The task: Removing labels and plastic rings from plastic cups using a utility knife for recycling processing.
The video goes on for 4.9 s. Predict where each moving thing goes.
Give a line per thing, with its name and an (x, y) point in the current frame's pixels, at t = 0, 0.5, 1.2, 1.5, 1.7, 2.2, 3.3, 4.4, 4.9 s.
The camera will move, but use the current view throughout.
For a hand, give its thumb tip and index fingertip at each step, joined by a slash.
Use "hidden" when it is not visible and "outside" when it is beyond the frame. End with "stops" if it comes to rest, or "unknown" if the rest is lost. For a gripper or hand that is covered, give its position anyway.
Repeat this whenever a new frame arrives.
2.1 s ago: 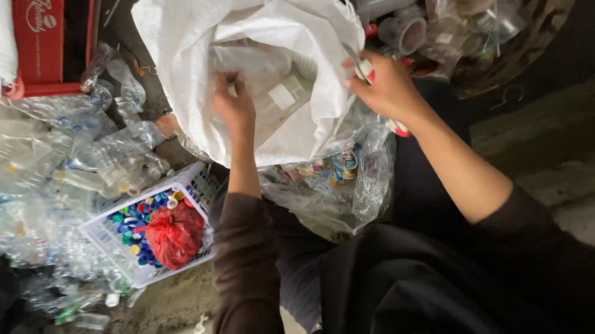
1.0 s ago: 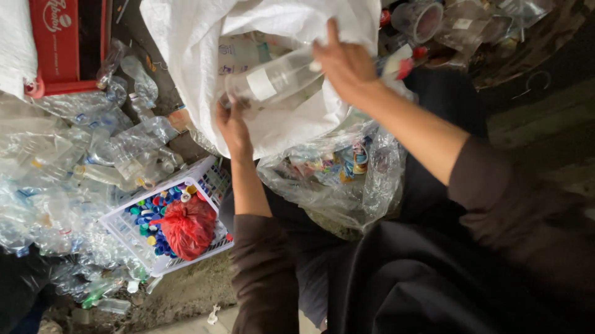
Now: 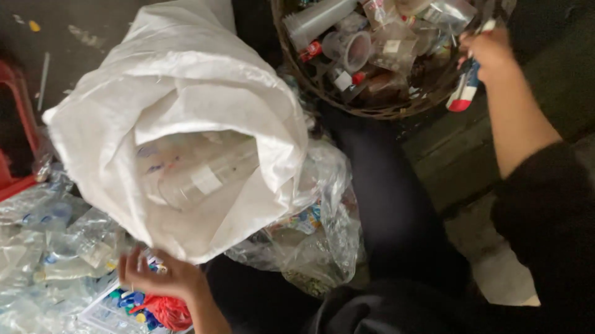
red and white utility knife: (470, 72) (390, 71) (407, 20) outside (407, 18) (398, 38) (456, 19) (293, 170) (268, 168)
clear cup with red and yellow print: hidden hidden hidden hidden outside (346, 10) (204, 180) (232, 158) (231, 160)
left hand: (152, 250)/(137, 250) (176, 240)/(161, 238) (167, 258)/(157, 258) (167, 261)/(154, 260) (166, 266)/(157, 268) (221, 219)/(194, 215) (238, 196)/(167, 181) (256, 164)/(248, 163) (251, 165)/(249, 164)
right hand: (466, 39)/(464, 37) (383, 55)/(388, 37) unknown

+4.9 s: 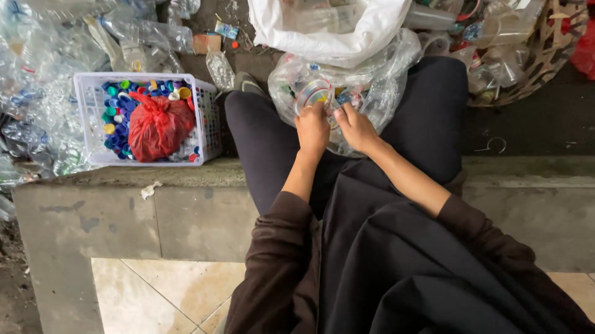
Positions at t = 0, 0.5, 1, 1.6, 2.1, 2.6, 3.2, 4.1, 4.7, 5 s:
left hand: (325, 112)/(324, 110) (321, 116)/(325, 114) (325, 119)/(327, 118) (328, 120)/(331, 120) (331, 115)/(330, 112) stops
right hand: (337, 113)/(340, 116) (334, 116)/(345, 118) (339, 116)/(348, 115) (342, 113)/(340, 96) (339, 115)/(335, 103) (342, 111)/(337, 100) stops

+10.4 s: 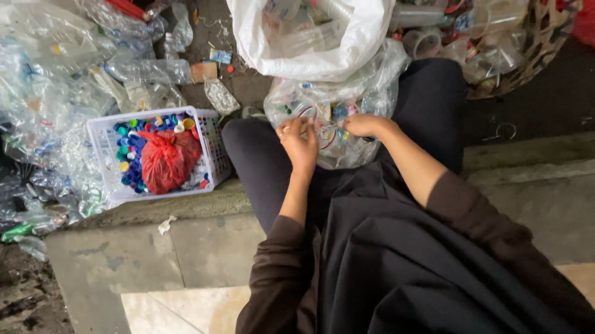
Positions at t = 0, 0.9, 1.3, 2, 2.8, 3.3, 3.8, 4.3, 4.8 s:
red and white utility knife: (353, 128) (435, 85) (439, 81) (441, 40) (351, 102) (343, 87) (349, 96) (346, 97) (356, 81)
clear cup with red and yellow print: (309, 125) outside stops
clear cup with blue lettering: hidden hidden (430, 59) (417, 19) (305, 82) (305, 77) (305, 80) (306, 85) (309, 77)
left hand: (313, 123)/(311, 122) (269, 63)/(253, 47) (259, 83)/(249, 70) (295, 88)/(284, 76) (318, 93)/(316, 94) (315, 93)/(315, 89) (316, 91)/(316, 93) (317, 99)/(321, 98) (330, 93)/(315, 94)
right hand: (347, 125)/(348, 131) (441, 54)/(433, 52) (425, 68)/(426, 68) (427, 37)/(435, 27) (335, 94)/(343, 81) (337, 85)/(337, 82) (332, 93)/(338, 92) (333, 91)/(339, 92) (336, 83)/(328, 63)

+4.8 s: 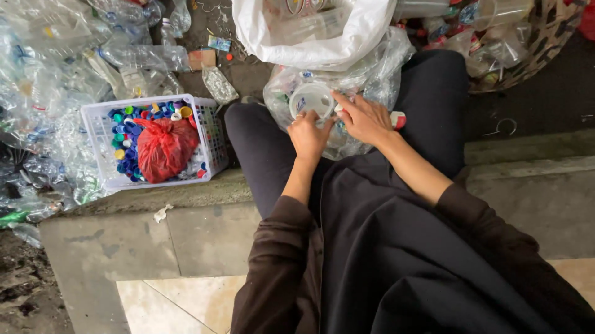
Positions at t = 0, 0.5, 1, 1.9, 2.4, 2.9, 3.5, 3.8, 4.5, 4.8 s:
red and white utility knife: (363, 113) (360, 120) (352, 108) (348, 105) (348, 108) (351, 108) (360, 113) (354, 109) (356, 106) (356, 103)
clear cup with blue lettering: (311, 103) (308, 100) (312, 101) (315, 90) (315, 100) (318, 102) (324, 100) (320, 100) (325, 100) (328, 101)
left hand: (333, 121)/(317, 122) (323, 119)/(318, 112) (327, 119)/(292, 106) (332, 116)/(322, 101) (338, 110)/(320, 94) (346, 116)/(321, 94) (346, 117)/(312, 89) (336, 117)/(302, 95) (336, 116)/(306, 93) (338, 111)/(330, 93)
right hand: (341, 115)/(333, 92) (339, 116)/(330, 101) (346, 105)/(337, 95) (341, 101)/(337, 96) (343, 106)/(333, 98) (349, 103)/(338, 95) (352, 98)/(340, 89) (347, 107)/(337, 96) (351, 102)/(345, 95) (352, 99)/(343, 91)

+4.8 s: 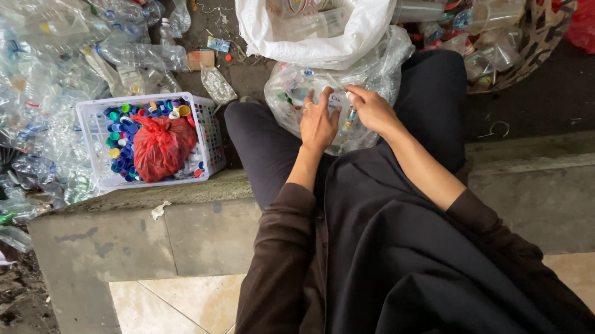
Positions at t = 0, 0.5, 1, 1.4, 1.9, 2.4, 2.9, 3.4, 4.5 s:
red and white utility knife: (355, 101) (355, 99) (349, 104) (361, 114) (346, 112) (345, 110) (347, 110) (345, 113) (367, 108)
clear cup with blue lettering: (327, 99) (324, 100) (322, 98) (317, 95) (315, 95) (311, 95) (316, 96) (315, 100) (314, 89)
left hand: (338, 109)/(330, 91) (324, 116)/(337, 95) (335, 107)/(332, 104) (326, 105)/(323, 108) (322, 105)/(325, 107) (325, 108)/(330, 110) (326, 104)/(327, 108) (322, 107)/(322, 108) (329, 103)/(311, 97)
right hand: (351, 97)/(343, 89) (351, 95)/(343, 87) (345, 101)/(335, 89) (344, 104)/(336, 96) (338, 106)/(330, 97) (338, 104)/(347, 108) (341, 106)/(350, 109) (340, 108)/(348, 110) (344, 106)/(334, 84)

